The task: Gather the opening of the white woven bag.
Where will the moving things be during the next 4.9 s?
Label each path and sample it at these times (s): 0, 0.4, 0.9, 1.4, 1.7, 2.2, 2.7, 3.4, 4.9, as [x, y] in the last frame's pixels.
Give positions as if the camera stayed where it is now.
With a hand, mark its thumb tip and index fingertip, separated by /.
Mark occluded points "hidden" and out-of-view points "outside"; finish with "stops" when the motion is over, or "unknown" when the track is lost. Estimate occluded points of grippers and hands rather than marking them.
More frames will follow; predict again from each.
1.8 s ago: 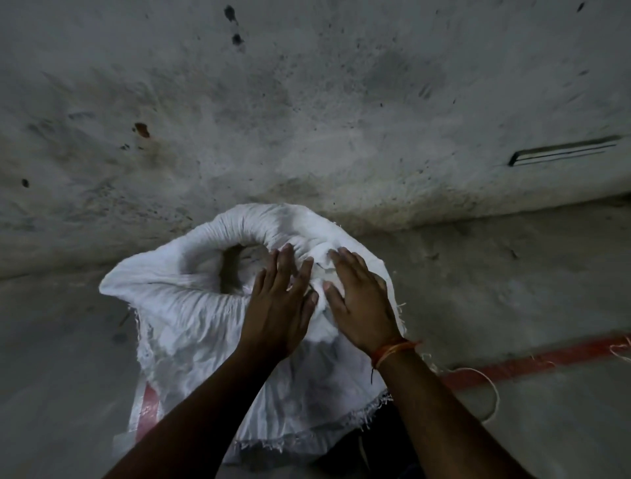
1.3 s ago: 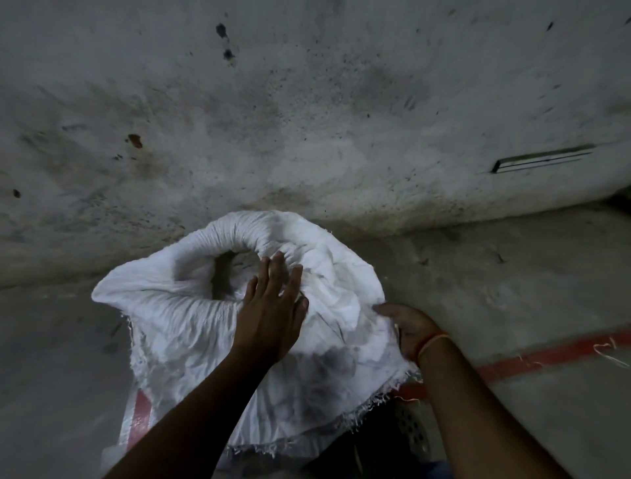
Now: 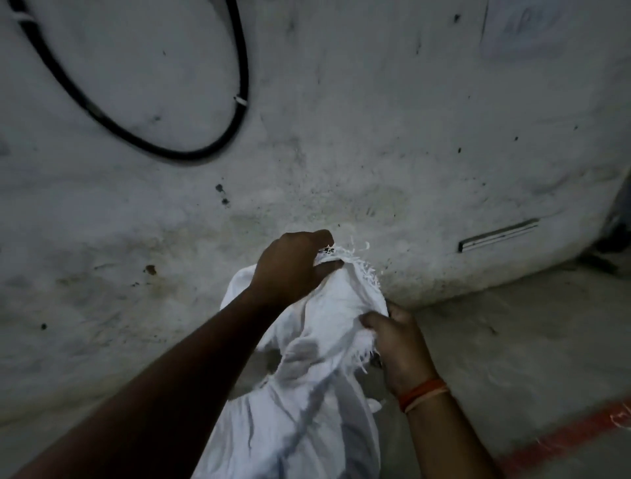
white woven bag: [301, 380] [258, 388] [257, 390] [257, 399] [250, 397] [246, 394] [245, 404] [246, 400] [240, 387]
left hand: [344, 259]/[330, 246] [282, 225]/[285, 204] [279, 261]/[270, 258] [276, 256]/[282, 252] [256, 308]/[255, 290] [230, 266]/[240, 258] [252, 285]/[241, 259] [234, 342]/[203, 297] [225, 284]/[221, 282]
right hand: [362, 321]/[352, 310] [329, 230]/[320, 216] [334, 230]/[330, 224] [272, 280]/[274, 262] [302, 268]/[289, 258] [299, 259]/[289, 261] [272, 282]/[261, 270] [298, 290]/[293, 274] [231, 314]/[255, 273]

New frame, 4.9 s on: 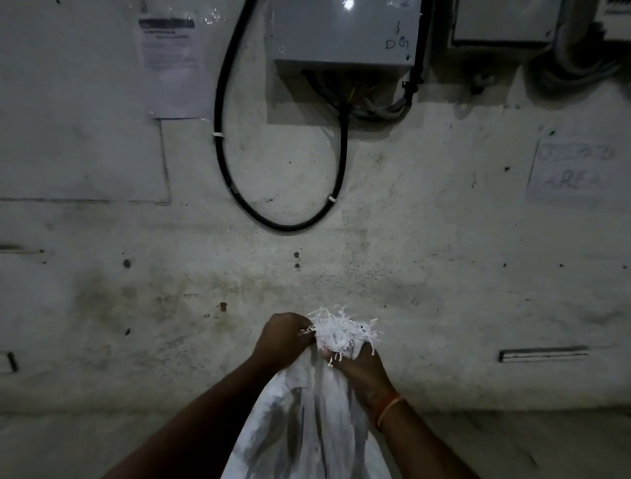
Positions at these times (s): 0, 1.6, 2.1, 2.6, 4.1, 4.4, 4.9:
white woven bag: [314, 415] [300, 429] [297, 433] [295, 437] [292, 423] [294, 418] [297, 414]
left hand: [314, 334]/[309, 331] [261, 344]/[251, 361] unknown
right hand: [321, 356]/[338, 331] [359, 367]/[360, 351] unknown

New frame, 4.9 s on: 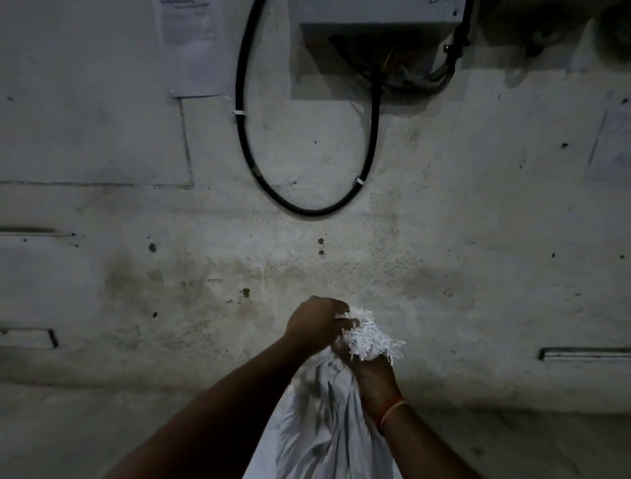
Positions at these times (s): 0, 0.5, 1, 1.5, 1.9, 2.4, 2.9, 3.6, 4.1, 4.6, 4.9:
white woven bag: [325, 415] [321, 413] [329, 407] [324, 410] [321, 414] [322, 438] [323, 442] [333, 433] [324, 438] [324, 445] [320, 444]
left hand: [354, 318]/[344, 315] [328, 372]/[307, 313] [303, 292]/[305, 315] [330, 338]/[326, 336] [324, 324]/[325, 313] [336, 408]/[309, 333] [337, 363]/[326, 355] [350, 395]/[338, 368] [347, 429]/[328, 394] [330, 415]/[329, 411] [333, 408]/[329, 406]
right hand: [335, 343]/[344, 328] [344, 335]/[348, 329] [343, 330]/[351, 317] [363, 320]/[343, 321] [320, 323]/[325, 322] [330, 315]/[340, 309] [329, 391]/[373, 345] [329, 393]/[331, 399] [318, 400]/[322, 392] [321, 421]/[328, 402] [322, 459]/[328, 397]

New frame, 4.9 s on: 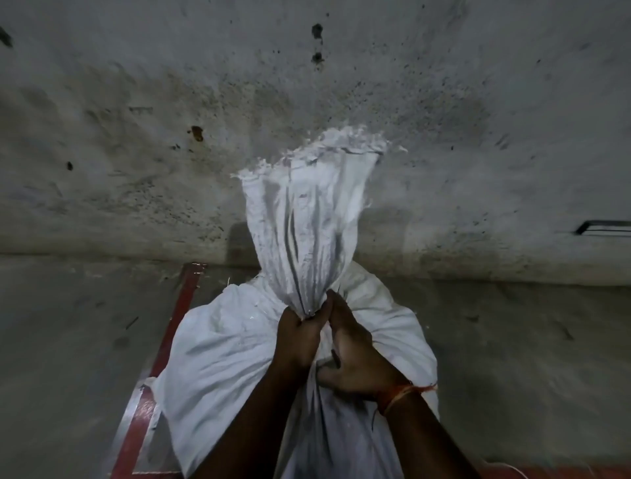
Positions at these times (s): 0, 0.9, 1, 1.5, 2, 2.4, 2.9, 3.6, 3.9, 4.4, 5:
white woven bag: [311, 346] [311, 347] [309, 348] [310, 350] [316, 354] [315, 349] [315, 359] [309, 353] [309, 354] [306, 354] [304, 373]
left hand: [331, 299]/[324, 293] [359, 293]/[340, 282] [358, 295]/[337, 284] [344, 279]/[316, 266] [318, 251]/[335, 260] [365, 302]/[321, 284] [306, 262]/[322, 270] [336, 373]/[307, 336] [337, 370]/[304, 337] [327, 373]/[322, 324] [288, 358]/[281, 320]
right hand: [313, 367]/[324, 284] [327, 311]/[325, 290] [323, 309]/[318, 299] [316, 319]/[312, 319] [317, 343]/[313, 335] [309, 311]/[303, 310] [313, 334]/[310, 333] [297, 324]/[316, 336] [297, 323]/[315, 314] [298, 338]/[325, 301] [315, 341]/[343, 298]

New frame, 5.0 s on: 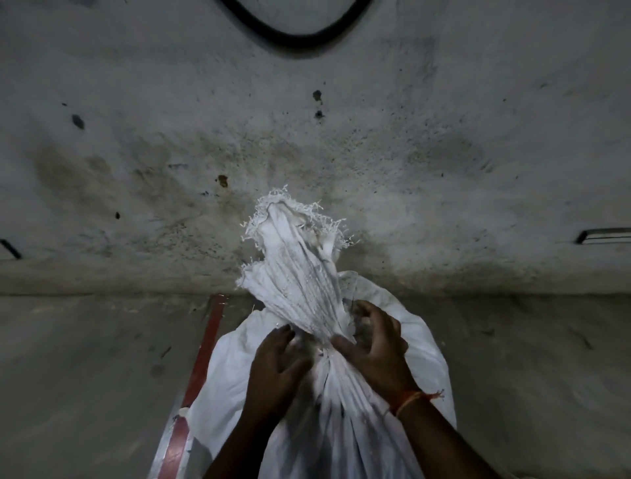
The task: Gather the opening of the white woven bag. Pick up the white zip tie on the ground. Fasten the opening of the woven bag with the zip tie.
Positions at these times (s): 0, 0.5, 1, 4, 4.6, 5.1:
white woven bag: [323, 370] [331, 378] [331, 378] [331, 378] [315, 354] [316, 351]
white zip tie: hidden hidden hidden [390, 248] [396, 265] [414, 273]
left hand: [310, 356]/[302, 327] [358, 290]/[371, 273] [564, 360]/[582, 350] [355, 322]/[348, 329] [347, 313]/[315, 302] [344, 304]/[333, 296]
right hand: [331, 342]/[352, 306] [454, 297]/[447, 265] [601, 361]/[593, 358] [416, 338]/[416, 329] [408, 320]/[408, 314] [437, 328]/[435, 330]

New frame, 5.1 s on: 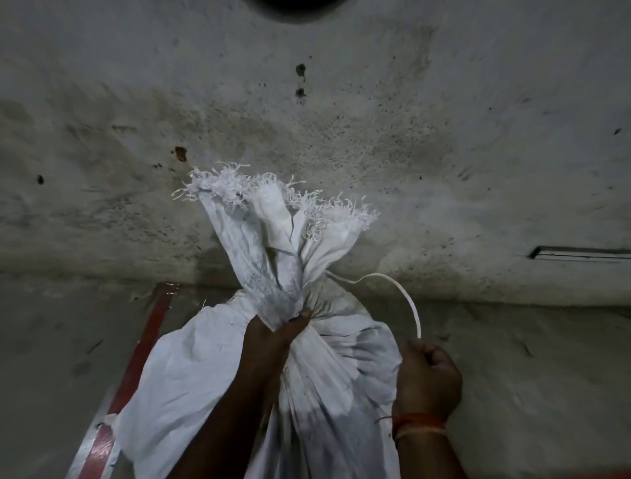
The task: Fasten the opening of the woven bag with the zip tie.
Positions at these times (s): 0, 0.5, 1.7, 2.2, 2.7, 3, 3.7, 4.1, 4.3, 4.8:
white woven bag: [276, 365] [279, 365] [279, 368] [275, 371] [279, 372] [276, 372] [271, 400] [272, 398] [273, 401] [275, 403]
white zip tie: [386, 278] [342, 333] hidden [249, 336] [283, 377] [296, 375] [311, 387] [306, 397] [317, 401] [323, 388]
left hand: [313, 312]/[300, 300] [318, 317]/[310, 295] [272, 381]/[276, 352] [232, 379]/[228, 341] [283, 374]/[288, 371] [283, 362]/[293, 356] [281, 397]/[283, 387] [282, 401]/[287, 387] [307, 397]/[295, 395] [309, 384]/[312, 381]
right hand: [411, 341]/[408, 344] [348, 334]/[350, 315] [291, 347]/[300, 338] [301, 348]/[304, 349] [301, 349]/[307, 363] [318, 365]/[310, 344] [308, 395]/[314, 378] [298, 398]/[308, 382] [304, 404]/[309, 377] [312, 393]/[314, 373]

